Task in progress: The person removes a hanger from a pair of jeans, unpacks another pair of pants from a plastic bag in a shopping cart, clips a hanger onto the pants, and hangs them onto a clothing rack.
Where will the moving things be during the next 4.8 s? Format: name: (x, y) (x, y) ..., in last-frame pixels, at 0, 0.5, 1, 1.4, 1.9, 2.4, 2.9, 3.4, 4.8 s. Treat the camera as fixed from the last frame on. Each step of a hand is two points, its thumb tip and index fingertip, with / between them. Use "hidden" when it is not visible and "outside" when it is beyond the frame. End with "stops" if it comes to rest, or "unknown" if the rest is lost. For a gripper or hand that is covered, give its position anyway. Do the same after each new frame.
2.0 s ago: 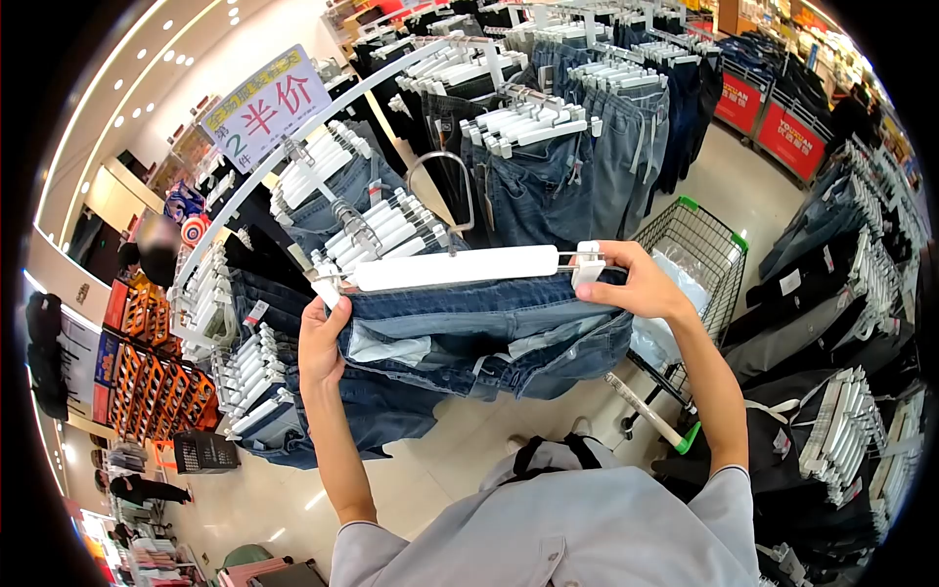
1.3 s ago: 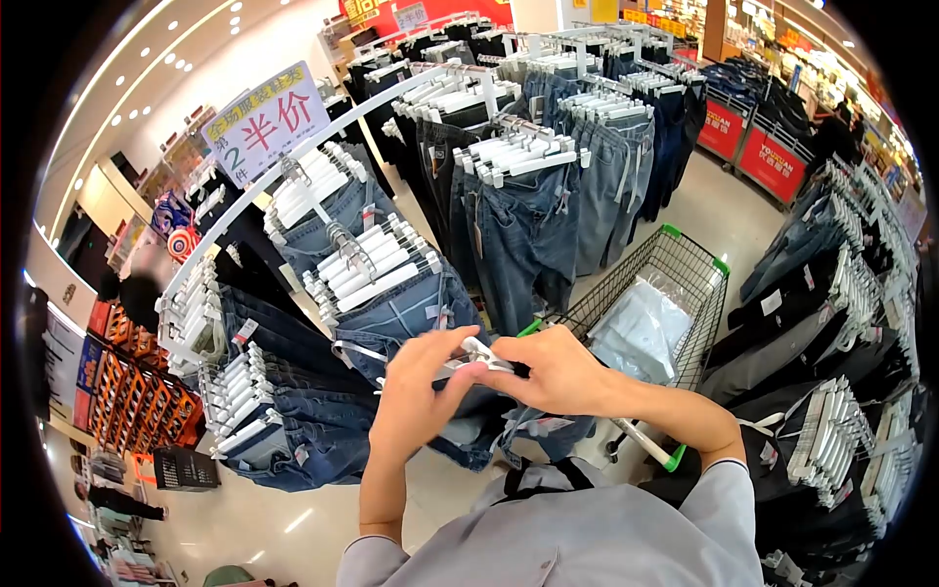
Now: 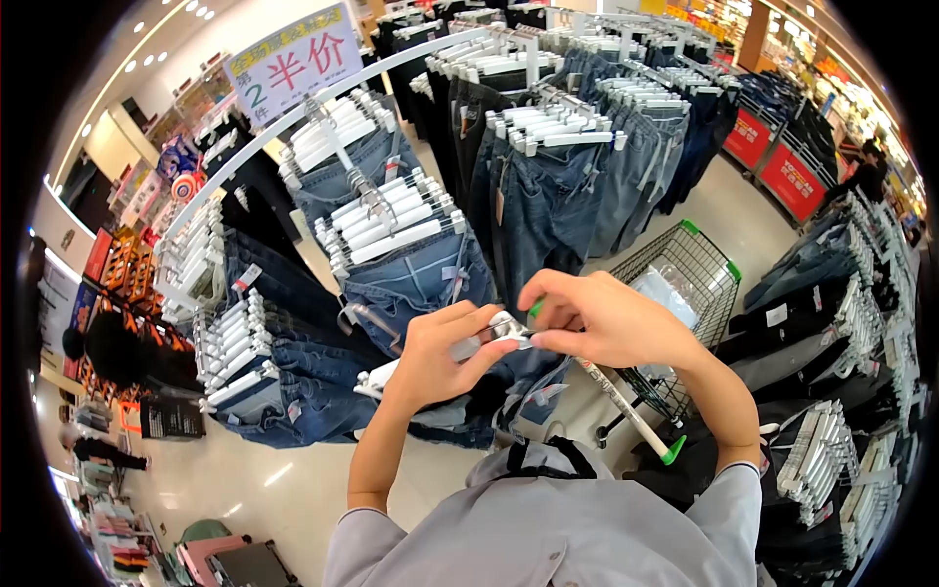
blue jeans with red-and-white tag: (477, 404) (468, 393) (410, 335) (417, 280) (488, 205) (583, 184) (622, 199) (620, 211) (569, 184)
white clip hanger: (448, 355) (387, 353) (354, 280) (391, 211) (493, 140) (582, 127) (625, 154) (625, 169) (561, 135)
white clip hanger: (574, 139) (574, 139) (574, 139) (574, 139) (574, 139) (574, 139) (584, 128) (597, 126) (504, 259)
left hand: (509, 347)/(503, 315) (430, 331)/(382, 307) (301, 329)/(302, 322) (331, 256)/(314, 250) (444, 163)/(431, 158) (564, 130)/(556, 127) (565, 138)/(554, 126) (575, 136)/(571, 130) (482, 279)/(476, 277)
right hand: (544, 345)/(537, 311) (439, 345)/(433, 321) (389, 258)/(387, 241) (462, 185)/(467, 172) (551, 131)/(552, 120) (609, 129)/(597, 116) (643, 154)/(639, 148) (643, 169)/(639, 163) (586, 132)/(586, 130)

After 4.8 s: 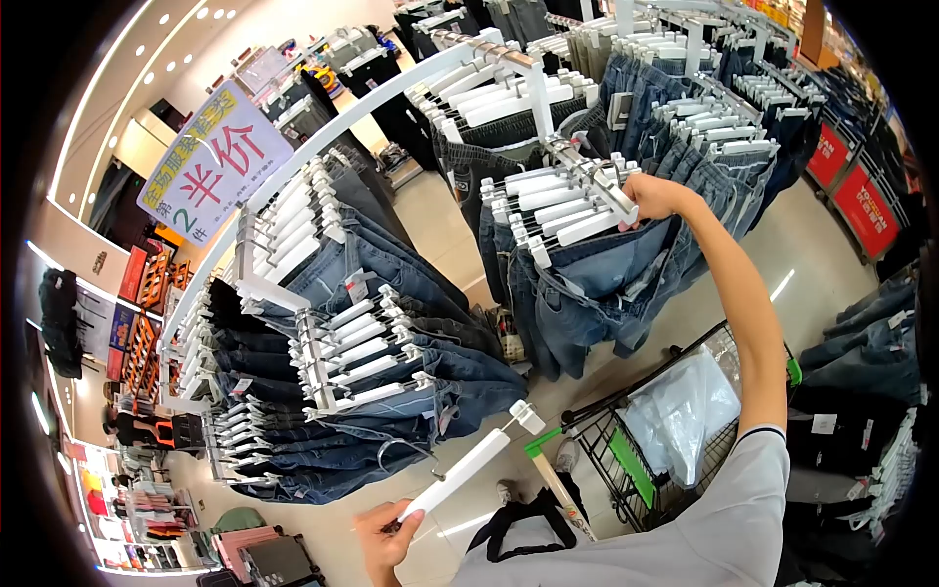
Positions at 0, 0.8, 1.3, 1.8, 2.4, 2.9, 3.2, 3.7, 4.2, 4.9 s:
white clip hanger: (458, 473) (477, 503) (514, 546) (511, 564) (584, 561) (640, 448) (640, 275) (613, 240) stops
left hand: (420, 512)/(416, 506) (432, 520)/(428, 513) (460, 520)/(461, 499) (489, 541)/(469, 538) (591, 553)/(568, 546) (597, 468)/(587, 450) (603, 294)/(589, 295) (577, 269)/(558, 243) (560, 312)/(562, 292) (607, 305)/(594, 279)
right hand: (626, 226)/(627, 219) (554, 491)/(552, 453) (531, 577)/(554, 574) outside outside/(607, 581) (677, 566)/(712, 544) (648, 571)/(663, 554) (626, 549)/(641, 534) (661, 333)/(667, 327) (646, 300)/(641, 306)

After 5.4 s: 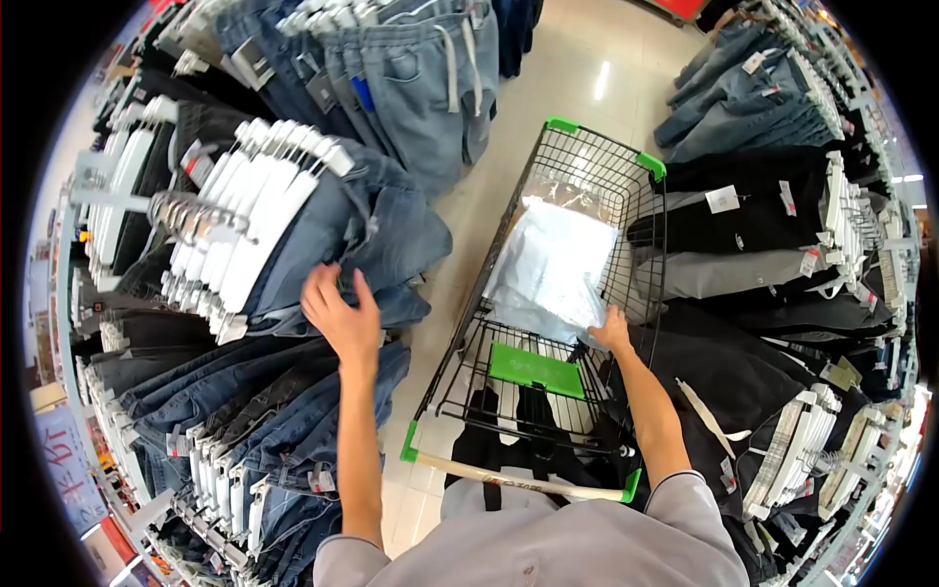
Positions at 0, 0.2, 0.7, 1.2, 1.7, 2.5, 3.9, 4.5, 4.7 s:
translucent white plastic bag: (552, 270) (556, 262) (591, 208) (628, 267) (594, 330) (597, 325) hidden (575, 301) (575, 301)
translucent white plastic bag: hidden (556, 302) (556, 302) (566, 252) (571, 247) (650, 223) (498, 568) outside hidden
left hand: (355, 274)/(335, 266) (505, 339)/(498, 321) (536, 327)/(518, 316) (541, 287)/(527, 281) (537, 290)/(525, 281) (543, 291)/(548, 282) (437, 470)/(431, 467) outside outside
right hand: (588, 329)/(606, 309) (586, 320)/(602, 294) (651, 215)/(648, 223) (667, 305)/(669, 293) (634, 355)/(635, 357) (640, 328)/(637, 330) (661, 439)/(648, 428) (598, 522)/(593, 516) (616, 579)/(622, 583)

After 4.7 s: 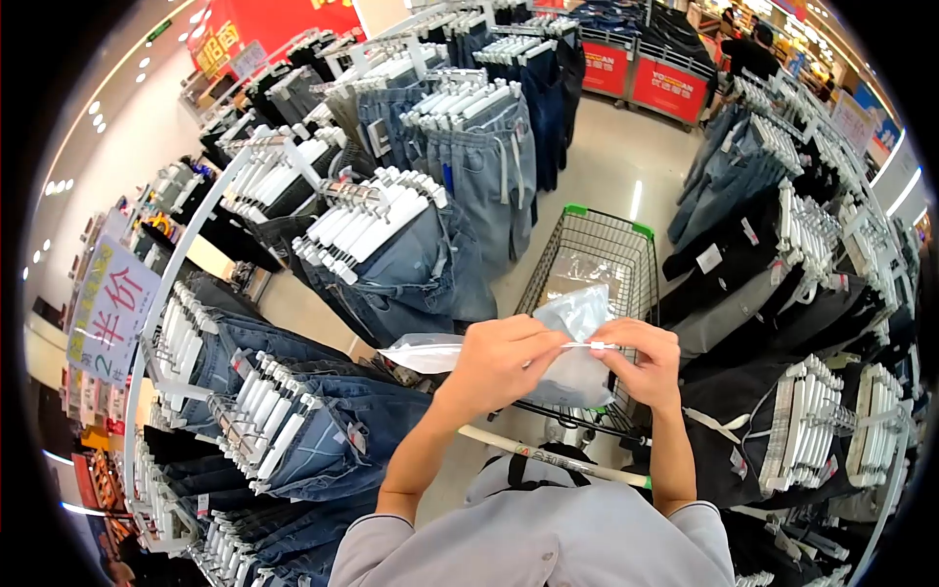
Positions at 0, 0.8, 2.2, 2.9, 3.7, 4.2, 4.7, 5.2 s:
translucent white plastic bag: (536, 367) (539, 390) (591, 388) (595, 376) (616, 403) (605, 418) (640, 378) (641, 378)
blue jeans with large paper tags: hidden hidden hidden hidden (614, 383) (626, 376) (635, 370) (658, 379)
left hand: (555, 347)/(564, 337) (571, 387)/(577, 374) (535, 382)/(541, 369) (575, 386)/(575, 383) (589, 363)/(588, 361) (613, 386)/(612, 381) (477, 344)/(485, 347) (551, 341)/(564, 352)
right hand: (592, 353)/(593, 340) (583, 384)/(583, 375) (655, 364)/(652, 357) (660, 369)/(678, 342) (643, 456)/(631, 448) (579, 400)/(571, 388) (649, 396)/(647, 376) (694, 419)/(688, 408)

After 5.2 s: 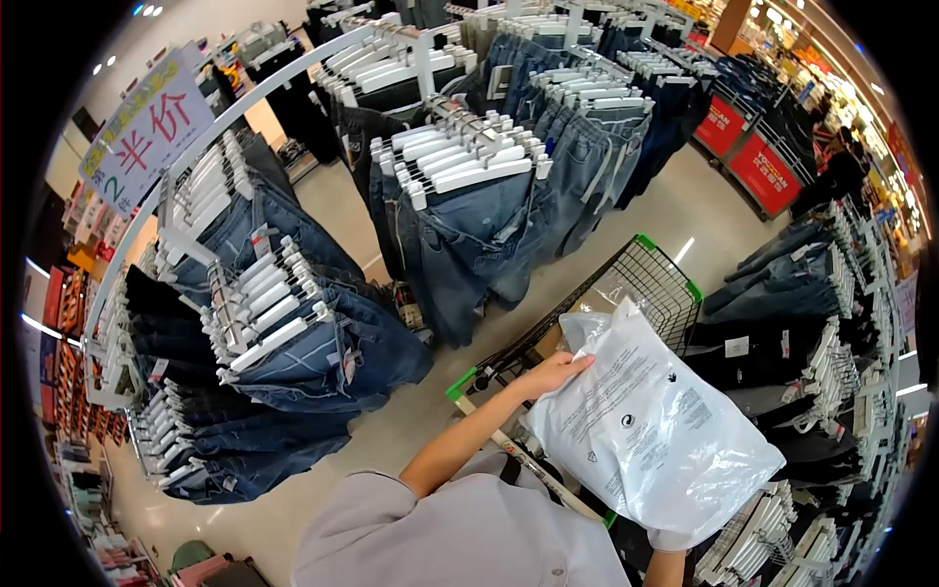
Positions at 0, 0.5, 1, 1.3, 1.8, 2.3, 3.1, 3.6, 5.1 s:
translucent white plastic bag: (646, 429) (612, 404) (622, 363) (602, 371) stops
blue jeans with large paper tags: (660, 437) (721, 489) (732, 475) (655, 415) (533, 383) (484, 408) (471, 560) (413, 572) (355, 439)
left hand: (594, 361)/(597, 375) (567, 329)/(558, 338) (602, 338)/(581, 317) (621, 493)/(644, 403) (541, 461)/(539, 388) (430, 431)/(465, 385) (341, 479)/(346, 476) (374, 548)/(343, 520) (310, 357)/(323, 335)
right hand: (675, 488)/(673, 475) (744, 525)/(743, 514) (741, 504)/(760, 496) (664, 428)/(675, 417) (549, 421)/(567, 380) (529, 409)/(530, 391) (492, 549)/(472, 523) (400, 581)/(386, 565) (334, 408)/(337, 376)

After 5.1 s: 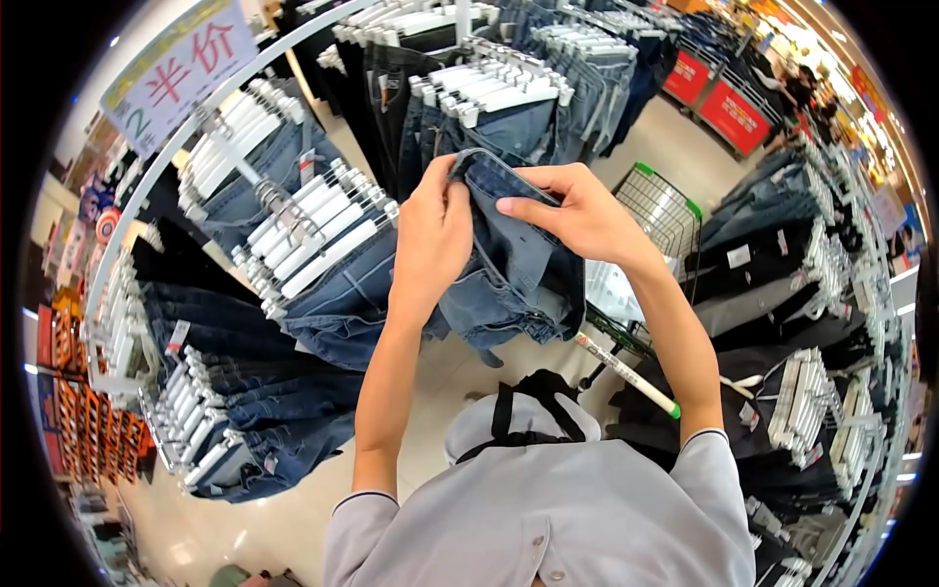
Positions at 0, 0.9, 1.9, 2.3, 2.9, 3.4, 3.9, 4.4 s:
white clip hanger: (518, 100) (518, 100) (550, 166) (481, 266) (481, 299) (463, 301) (507, 363) (484, 354)
blue jeans with large paper tags: (506, 264) (518, 232) (484, 272) (485, 332) (477, 389) (430, 403) (366, 387) (357, 392)
left hand: (455, 181)/(460, 169) (365, 258)/(359, 250) (399, 298)/(391, 278) (441, 309)/(441, 278) (445, 316)/(438, 286) (379, 319)/(371, 291) (318, 299)/(316, 281) (316, 315)/(311, 307)
right hand: (503, 210)/(493, 189) (627, 195)/(614, 195) (578, 175)/(572, 164) (520, 280)/(514, 259) (453, 293)/(441, 245) (392, 255)/(373, 254) (431, 290)/(407, 282) (432, 290)/(411, 283)

